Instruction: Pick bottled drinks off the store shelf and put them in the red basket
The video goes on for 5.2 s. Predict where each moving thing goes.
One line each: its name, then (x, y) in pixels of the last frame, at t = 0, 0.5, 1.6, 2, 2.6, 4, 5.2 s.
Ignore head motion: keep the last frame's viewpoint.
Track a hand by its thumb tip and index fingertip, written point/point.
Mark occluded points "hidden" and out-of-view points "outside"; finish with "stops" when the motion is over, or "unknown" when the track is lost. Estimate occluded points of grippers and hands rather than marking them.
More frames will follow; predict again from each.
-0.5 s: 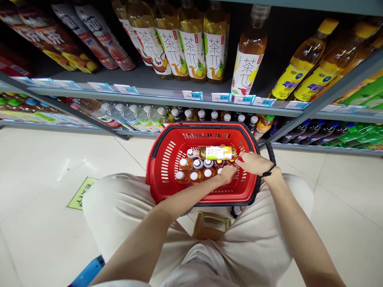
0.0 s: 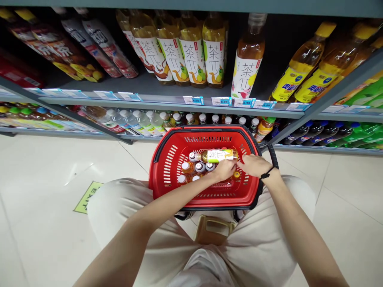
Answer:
yellow-label drink bottle with yellow cap: (299, 66) (299, 66) (294, 72) (290, 76) (294, 84) (190, 134) (199, 149)
tea bottle with white and green label: (217, 155) (224, 155) (228, 154) (227, 155) hidden (219, 155) (219, 155)
left hand: (234, 167)/(237, 167) (259, 124)/(262, 125) (289, 98)/(280, 87) (289, 99)/(277, 88) (287, 102)/(281, 85) (198, 140)/(193, 129) (201, 153)/(191, 121)
right hand: (239, 161)/(244, 162) (240, 161)/(243, 161) (237, 165)/(238, 161) (235, 165)/(236, 162) unknown

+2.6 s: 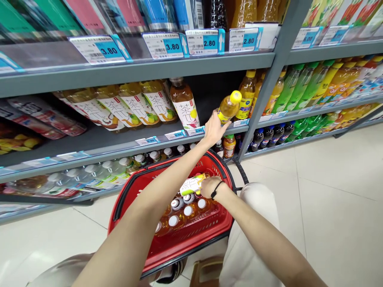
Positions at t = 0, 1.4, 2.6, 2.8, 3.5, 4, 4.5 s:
yellow-label drink bottle with yellow cap: (227, 109) (131, 184) (145, 196) (144, 197) (149, 197) (154, 200) (154, 200)
left hand: (229, 122)/(219, 111) (144, 187)/(143, 174) (152, 198)/(135, 169) (152, 199)/(136, 169) (157, 204)/(139, 171) (163, 212)/(146, 176) (165, 207)/(149, 175)

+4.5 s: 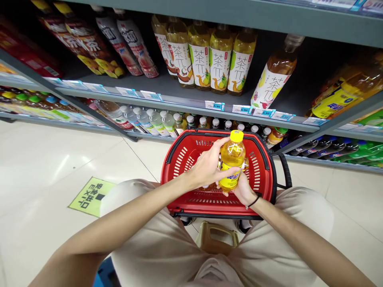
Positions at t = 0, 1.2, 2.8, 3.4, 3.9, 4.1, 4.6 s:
yellow-label drink bottle with yellow cap: (232, 163) (232, 176) (229, 162) (222, 162) (222, 162) (221, 162) (212, 148)
left hand: (238, 172)/(230, 138) (240, 186)/(235, 147) (229, 165)/(225, 141) (226, 157)/(220, 140) (226, 156)/(219, 140) (225, 152)/(218, 138) (206, 123)/(207, 127)

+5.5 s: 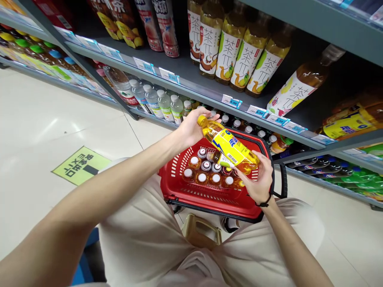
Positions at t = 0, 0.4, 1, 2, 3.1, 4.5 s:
yellow-label drink bottle with yellow cap: (230, 146) (230, 148) (227, 151) (224, 148) (230, 176) (245, 189)
tea bottle with white and green label: (224, 159) (224, 159) (224, 159) (224, 159) hidden (261, 174)
left hand: (211, 112)/(210, 114) (213, 115)/(210, 117) (215, 117)/(210, 120) (204, 105)/(204, 113) (231, 174)/(232, 168) (250, 199)/(249, 192)
right hand: (238, 171)/(257, 156) (237, 170)/(258, 152) (248, 158)/(234, 164) (249, 156)/(233, 163) (232, 186)/(231, 172) (256, 178)/(253, 177)

